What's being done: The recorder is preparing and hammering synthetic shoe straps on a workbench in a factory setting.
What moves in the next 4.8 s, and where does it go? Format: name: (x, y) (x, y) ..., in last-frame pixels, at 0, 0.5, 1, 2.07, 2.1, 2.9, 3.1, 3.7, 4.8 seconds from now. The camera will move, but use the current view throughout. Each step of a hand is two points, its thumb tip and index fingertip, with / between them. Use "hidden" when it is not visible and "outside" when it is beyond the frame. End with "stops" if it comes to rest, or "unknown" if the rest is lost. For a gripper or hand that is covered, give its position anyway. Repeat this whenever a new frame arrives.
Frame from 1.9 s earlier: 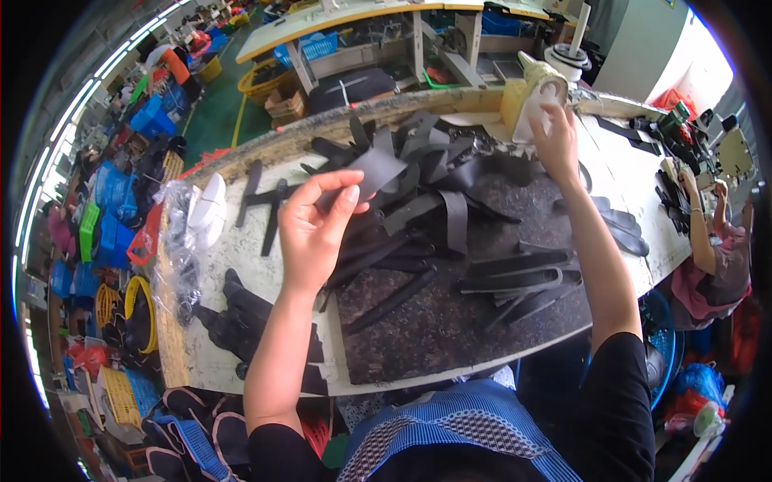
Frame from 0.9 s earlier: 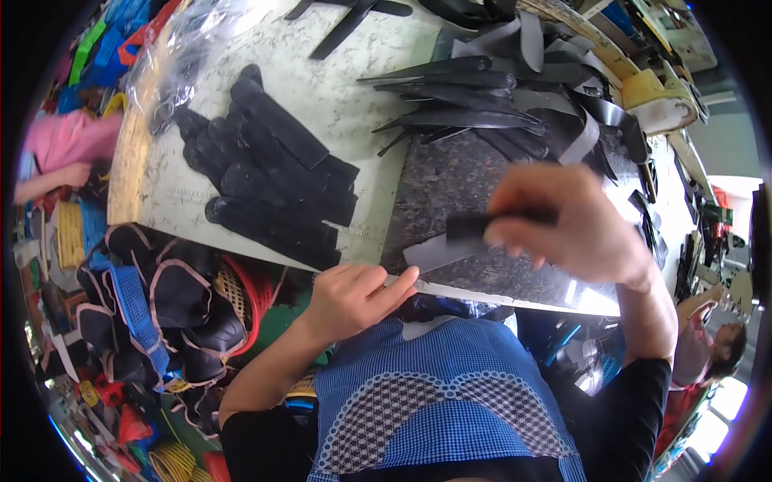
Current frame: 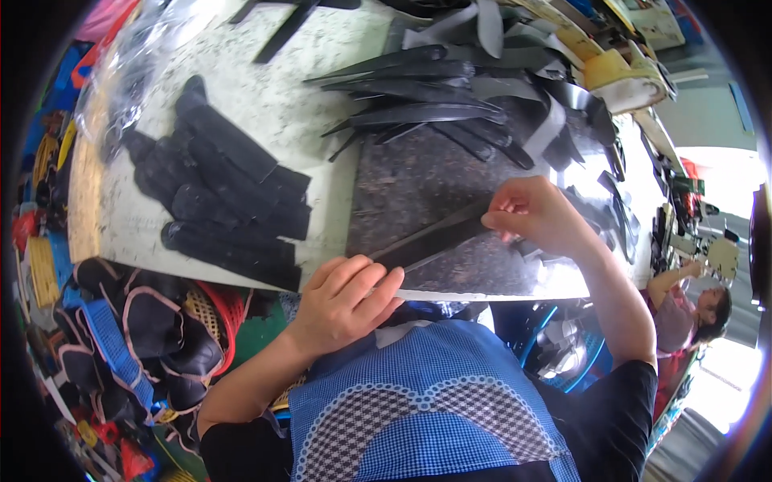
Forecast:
wide grey strap: (432, 231) (454, 235) hidden hidden hidden hidden hidden hidden hidden
narrow black strap: (434, 245) (439, 246) (524, 222) (524, 222) (524, 222) hidden hidden hidden hidden
wide grey strap: hidden hidden hidden (586, 111) (589, 114) (419, 167) (442, 191) (384, 219) (428, 226)
narrow black strap: hidden hidden hidden (421, 221) (421, 221) (395, 231) (405, 251) (407, 231) (427, 214)
left hand: (394, 299)/(400, 274) (407, 260)/(407, 242) (431, 121)/(431, 110) (525, 89)/(530, 85) (525, 88)/(529, 84) (439, 157)/(437, 144) (447, 186)/(449, 172) (378, 276)/(382, 252) (381, 255)/(398, 223)
right hand: (483, 222)/(494, 223) (496, 235)/(509, 229) (572, 165)/(572, 138) (617, 119)/(605, 122) (623, 124)/(612, 125) (415, 244)/(412, 217) (444, 274)/(434, 254) (407, 230)/(413, 232) (486, 204)/(488, 213)

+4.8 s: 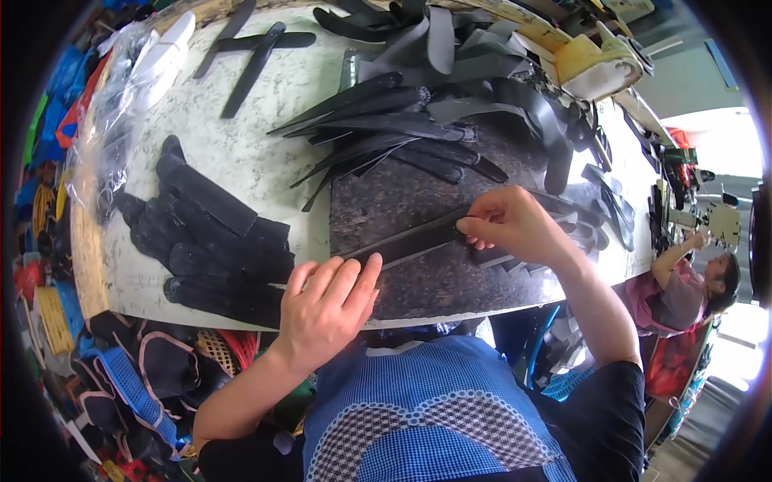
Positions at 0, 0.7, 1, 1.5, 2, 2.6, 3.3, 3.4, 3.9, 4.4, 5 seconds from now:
wide grey strap: (410, 253) (521, 253) (521, 253) (521, 253) hidden hidden hidden hidden hidden hidden hidden
narrow black strap: (408, 242) (533, 244) (533, 244) (533, 244) (533, 244) (533, 244) (533, 244) (533, 244) hidden hidden hidden
wide grey strap: hidden hidden (527, 104) (422, 100) (380, 208) (398, 265) (398, 265) (398, 265) (398, 265) (398, 265) (428, 252)
narrow black strap: hidden hidden hidden hidden hidden (475, 161) (443, 331) (437, 354) (392, 292) (397, 283) (429, 266)
left hand: (367, 289)/(378, 258) (345, 135)/(352, 116) (399, 148)/(403, 128) (419, 30)/(457, 48) (470, 190)/(453, 200) (437, 225)/(440, 187) (447, 344)/(438, 340) (417, 350)/(412, 345) (372, 332)/(376, 312) (365, 331)/(375, 312) (399, 326)/(399, 288)
right hand: (464, 225)/(469, 232) (568, 205)/(586, 200) (550, 98)/(547, 92) (527, 144)/(530, 121) (574, 122)/(575, 62) (511, 189)/(516, 182) (447, 360)/(449, 324) (461, 357)/(465, 336) (400, 290)/(411, 288) (406, 278)/(419, 280) (483, 247)/(493, 251)

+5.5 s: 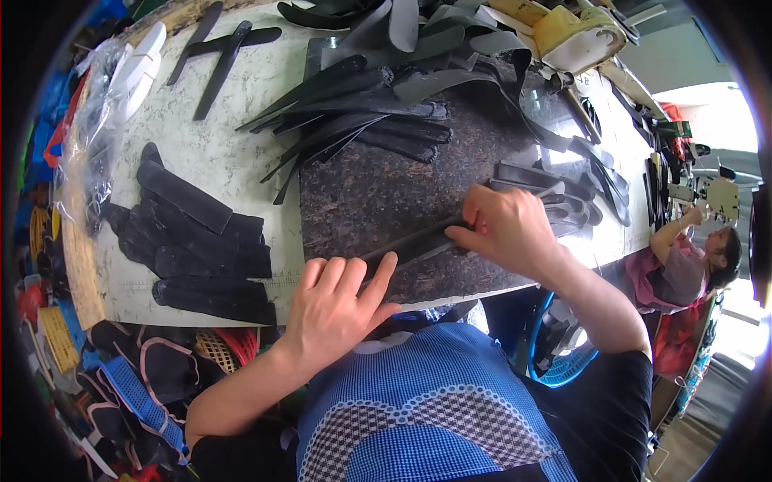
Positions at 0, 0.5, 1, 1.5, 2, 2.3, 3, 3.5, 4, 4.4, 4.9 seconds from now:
wide grey strap: (416, 253) (416, 248) (410, 244) (529, 215) (529, 215) (529, 215) hidden hidden hidden hidden hidden
narrow black strap: (416, 243) (415, 238) (413, 232) (531, 204) (531, 204) (531, 204) (531, 204) hidden hidden hidden hidden
wide grey strap: (440, 81) (440, 81) (440, 81) (468, 81) (444, 105) (437, 126) (419, 242) (415, 248) (415, 248) (415, 248) (353, 255)
narrow black strap: hidden hidden hidden hidden hidden hidden hidden (300, 99) (398, 70) (377, 255) (364, 262)
left hand: (394, 308)/(387, 258) (382, 303)/(383, 262) (380, 265)/(391, 248) (430, 84)/(441, 73) (413, 117)/(423, 113) (400, 151)/(418, 143) (367, 286)/(380, 269) (358, 304)/(357, 284) (357, 307)/(358, 287) (358, 305)/(359, 283) (348, 306)/(352, 289)
right hand: (460, 230)/(477, 224) (455, 218)/(465, 214) (443, 235)/(443, 204) (508, 110)/(516, 95) (518, 90)/(518, 88) (506, 88)/(507, 85) (548, 74)/(538, 47) (311, 99)/(316, 83) (376, 82)/(372, 71) (371, 273)/(379, 268) (364, 272)/(381, 259)

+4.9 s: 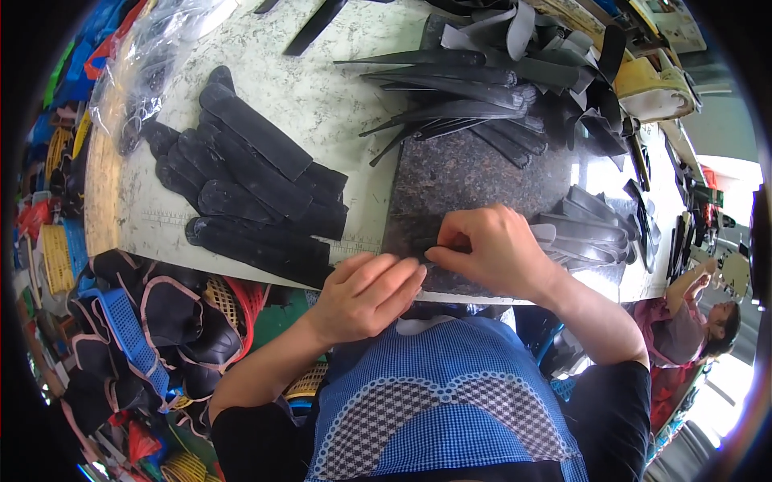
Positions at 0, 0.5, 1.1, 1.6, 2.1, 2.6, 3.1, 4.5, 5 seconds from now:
wide grey strap: (422, 235) (457, 254) (456, 257) (487, 279) (607, 221) (607, 221) (607, 221) hidden hidden
narrow black strap: (437, 245) (455, 263) (451, 267) (485, 271) (597, 217) stops
narrow black strap: hidden hidden hidden hidden (443, 85) (478, 214) (475, 272) (432, 219) (455, 222)
wide grey strap: hidden hidden hidden hidden hidden (573, 43) (494, 234) (410, 204) (457, 211)
left hand: (409, 285)/(420, 269) (397, 293)/(397, 280) (397, 289)/(397, 278) (456, 324)/(483, 278) (435, 88)/(441, 76) (453, 235)/(470, 221) (446, 215)/(489, 201) (391, 266)/(404, 242) (392, 255)/(402, 238)
right hand: (435, 255)/(450, 246) (509, 281)/(520, 256) (511, 270)/(515, 268) (505, 275)/(526, 277) (609, 195)/(625, 202) (620, 114)/(613, 98) (537, 254)/(537, 240) (423, 223)/(432, 226) (511, 223)/(520, 231)

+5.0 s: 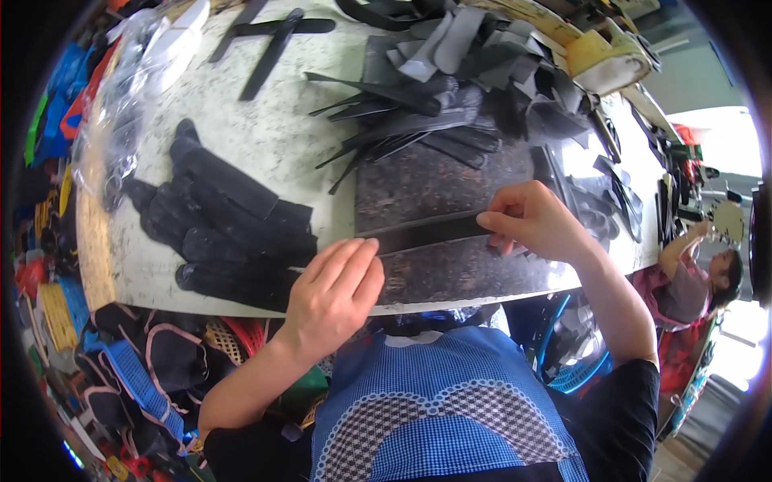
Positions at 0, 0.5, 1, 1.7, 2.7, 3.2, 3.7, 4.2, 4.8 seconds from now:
narrow black strap: (425, 234) (430, 233) (553, 190) stops
wide grey strap: (425, 223) (432, 243) (552, 197) stops
wide grey strap: hidden hidden hidden (425, 31) (437, 225) (443, 255) (443, 255) (443, 255) (433, 247)
narrow black strap: hidden hidden hidden hidden hidden (401, 102) (420, 256) (418, 261) (434, 260)
left hand: (369, 275)/(375, 258) (403, 269)/(414, 238) (344, 94)/(359, 77) (395, 59)/(392, 43) (420, 286)/(424, 250) (395, 312)/(405, 293) (397, 305)/(400, 284) (395, 318)/(395, 310) (390, 299)/(386, 277)
right hand: (480, 225)/(492, 231) (477, 222)/(493, 224) (576, 176)/(592, 176) (492, 17)/(492, 14) (485, 178)/(481, 165) (415, 117)/(423, 110) (415, 259)/(424, 262) (413, 265)/(419, 265) (475, 254)/(490, 250)

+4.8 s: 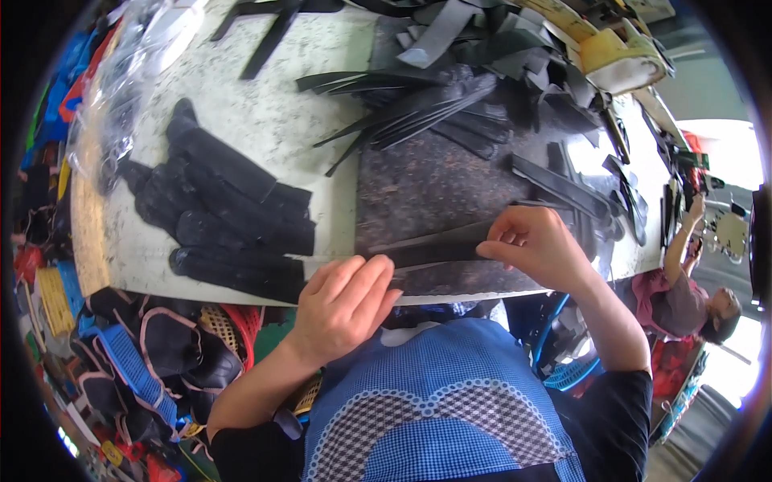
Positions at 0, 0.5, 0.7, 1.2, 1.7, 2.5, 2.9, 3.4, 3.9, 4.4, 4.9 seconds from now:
wide grey strap: (437, 237) (435, 238) (439, 235) (476, 227) (560, 208) (560, 208) (560, 208) (560, 208) (560, 208) (560, 208) hidden
narrow black strap: (437, 251) (452, 246) (452, 245) (474, 236) (561, 201) (561, 201) (561, 201) (561, 201) (561, 201) (561, 201) hidden
wide grey strap: hidden hidden hidden hidden hidden (560, 57) (546, 114) (626, 79) (715, 193) (438, 233) (436, 236)
left hand: (390, 289)/(387, 267) (443, 306)/(454, 266) (433, 306)/(444, 263) (467, 286)/(477, 235) (440, 80)/(445, 67) (526, 37)/(516, 23) (526, 5)/outside (580, 113)/(599, 84) (529, 132)/(578, 78) (431, 245)/(434, 213) (444, 273)/(455, 238)
right hand: (480, 247)/(496, 244) (489, 233)/(499, 233) (500, 236)/(508, 238) (499, 232)/(511, 227) (596, 140)/(613, 140) (541, 108)/(540, 80) (545, 181)/(554, 169) (679, 99)/(683, 96) (688, 202)/(673, 203) (475, 311)/(466, 307) (512, 175)/(508, 172)

